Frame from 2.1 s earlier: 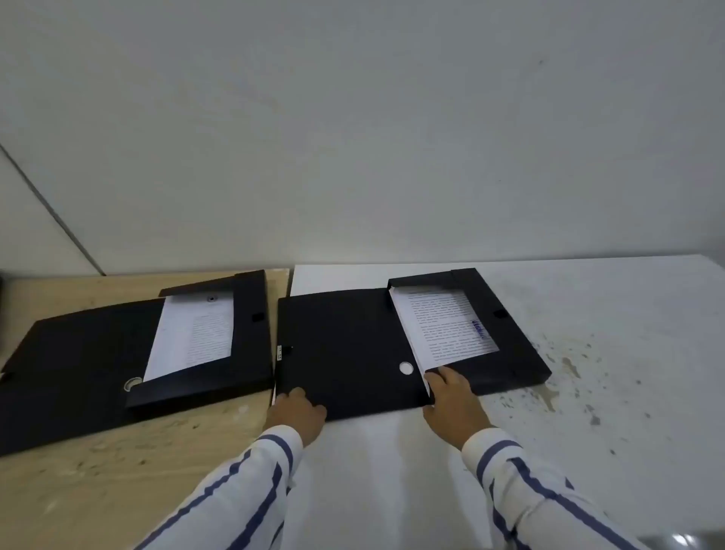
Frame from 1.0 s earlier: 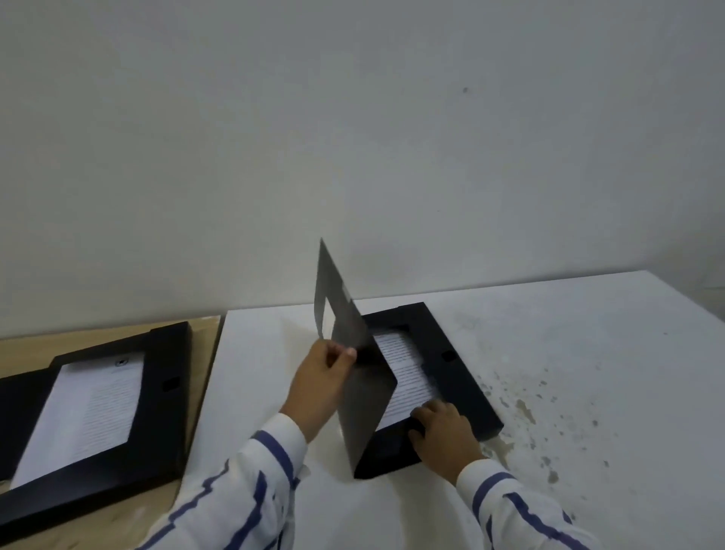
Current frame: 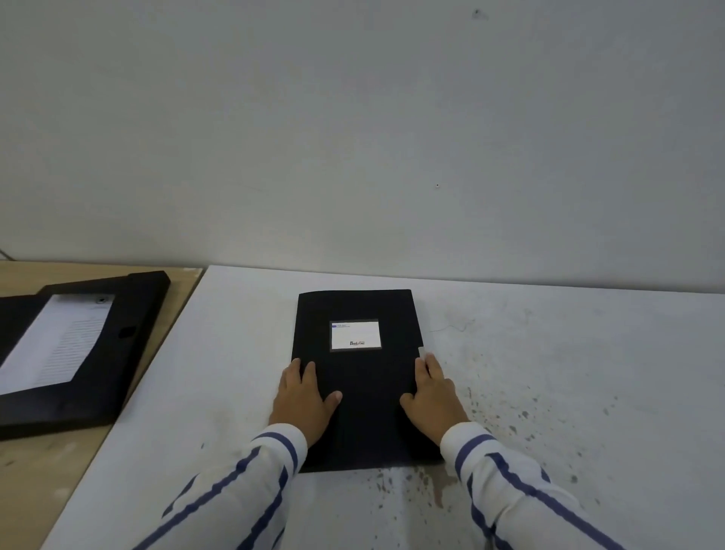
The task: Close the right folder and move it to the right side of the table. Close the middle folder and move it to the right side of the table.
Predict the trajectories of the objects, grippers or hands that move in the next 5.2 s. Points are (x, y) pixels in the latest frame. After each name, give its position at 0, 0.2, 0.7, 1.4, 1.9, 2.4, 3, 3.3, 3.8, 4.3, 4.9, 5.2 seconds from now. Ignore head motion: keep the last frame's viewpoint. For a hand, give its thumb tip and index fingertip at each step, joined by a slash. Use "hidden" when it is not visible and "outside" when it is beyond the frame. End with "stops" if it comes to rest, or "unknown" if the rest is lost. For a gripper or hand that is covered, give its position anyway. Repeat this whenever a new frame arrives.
black box folder with white label: (362, 378) (363, 378) (378, 376) (528, 361) (532, 354) (538, 347) (493, 290) stops
left hand: (339, 388)/(309, 358) (331, 392)/(300, 362) (344, 390)/(320, 375) (528, 364)/(493, 352) (538, 356)/(499, 342) (538, 358)/(495, 334) (421, 410)/(404, 382) (252, 517)/(241, 473) outside outside outside outside
right hand: (404, 388)/(416, 355) (404, 391)/(418, 357) (432, 404)/(442, 394) (623, 377)/(622, 368) (629, 368)/(629, 362) (607, 363)/(614, 339) (448, 407)/(441, 373) (271, 509)/(277, 454) outside outside outside outside

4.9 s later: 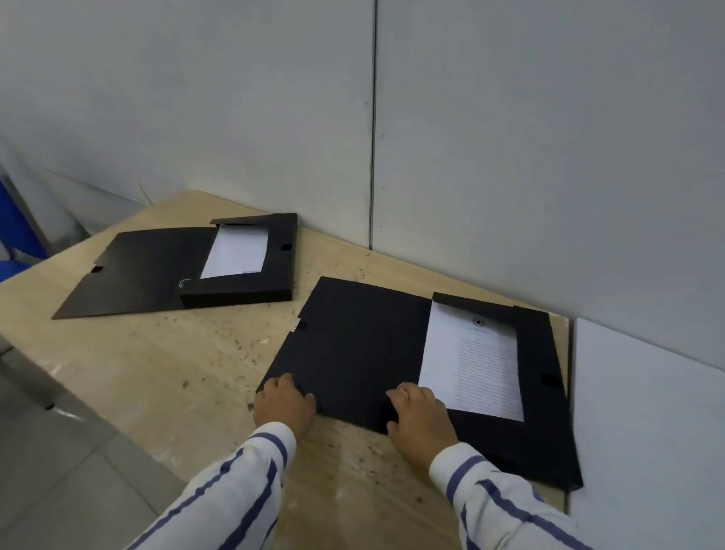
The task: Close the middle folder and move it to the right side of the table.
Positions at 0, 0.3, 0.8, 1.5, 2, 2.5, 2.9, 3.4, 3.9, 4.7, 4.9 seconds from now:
black box folder with white label: (442, 369) (442, 369) (439, 366) (476, 369) (498, 377) (486, 385) (484, 384) (483, 384) (565, 395) outside outside
left hand: (308, 391)/(288, 376) (288, 377)/(268, 374) (273, 348)/(274, 358) (459, 329)/(456, 331) (475, 384)/(451, 358) (471, 396)/(441, 348) (470, 397)/(441, 348) (468, 396)/(435, 371) (551, 409)/(516, 374) outside outside
right hand: (391, 417)/(389, 388) (386, 422)/(386, 391) (387, 421)/(386, 389) (488, 405)/(492, 389) (608, 390)/(576, 384) (555, 415)/(564, 386) (534, 406)/(565, 390) (545, 419)/(558, 416) (654, 458)/(663, 455) outside outside

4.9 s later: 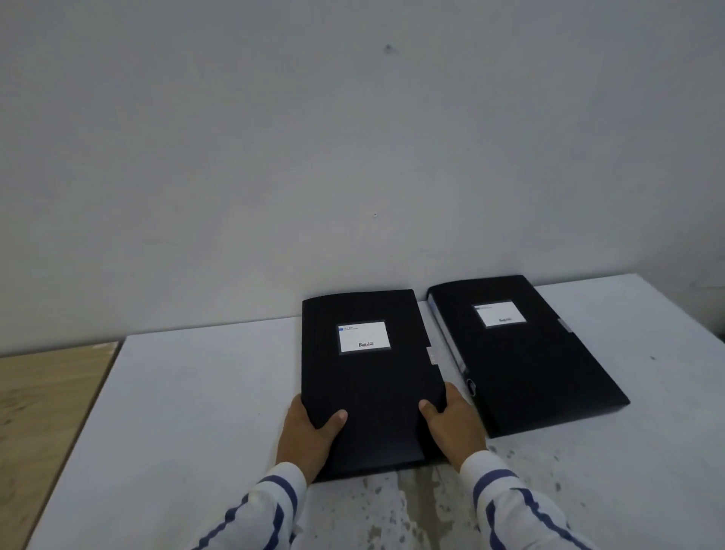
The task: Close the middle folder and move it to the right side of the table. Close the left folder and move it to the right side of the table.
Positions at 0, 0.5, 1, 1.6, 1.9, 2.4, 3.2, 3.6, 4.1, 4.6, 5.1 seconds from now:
left hand: (346, 410)/(317, 395) (362, 400)/(320, 385) (362, 400)/(316, 383) (252, 432)/(238, 404) (74, 519)/(78, 477) outside outside outside outside outside outside
right hand: (422, 399)/(431, 390) (428, 389)/(444, 378) (427, 387)/(448, 363) (278, 434)/(291, 402) (96, 520)/(125, 469) outside outside outside outside outside outside

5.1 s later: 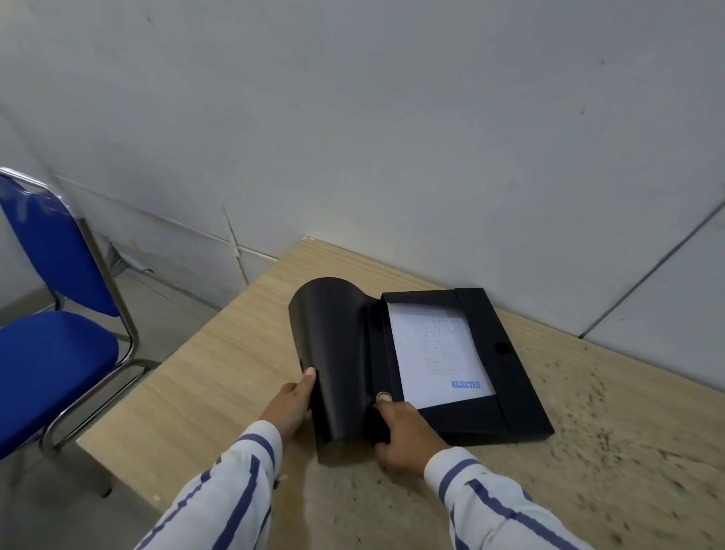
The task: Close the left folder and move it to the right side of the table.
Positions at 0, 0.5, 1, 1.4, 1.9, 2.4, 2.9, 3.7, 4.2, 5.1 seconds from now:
black box folder with white label: (419, 365) (436, 362) (467, 368) (474, 360) (463, 372) (460, 372) (474, 384) (669, 456) outside outside
left hand: (312, 366)/(312, 388) (325, 332)/(325, 327) (494, 315)/(469, 294) (501, 369)/(463, 351) (468, 386)/(410, 344) (459, 387)/(418, 356) (463, 397)/(434, 372) (682, 478)/(628, 426) outside outside
right hand: (375, 444)/(375, 400) (387, 443)/(387, 398) (504, 400)/(496, 377) (562, 374)/(539, 378) (522, 391)/(519, 358) (522, 396)/(533, 365) (547, 431)/(551, 406) outside outside outside

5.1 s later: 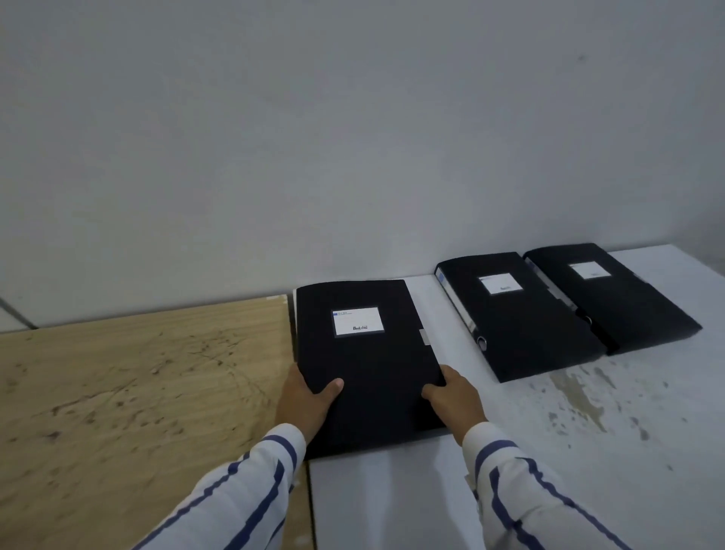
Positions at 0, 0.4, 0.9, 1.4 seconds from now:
black box folder with white label: (366, 365) (405, 343) (410, 338) (407, 333)
left hand: (342, 379)/(314, 364) (387, 356)/(352, 348) (391, 352)/(346, 343) (387, 347)/(345, 337)
right hand: (426, 388)/(424, 377) (459, 360)/(456, 350) (460, 354)/(462, 329) (457, 347)/(459, 323)

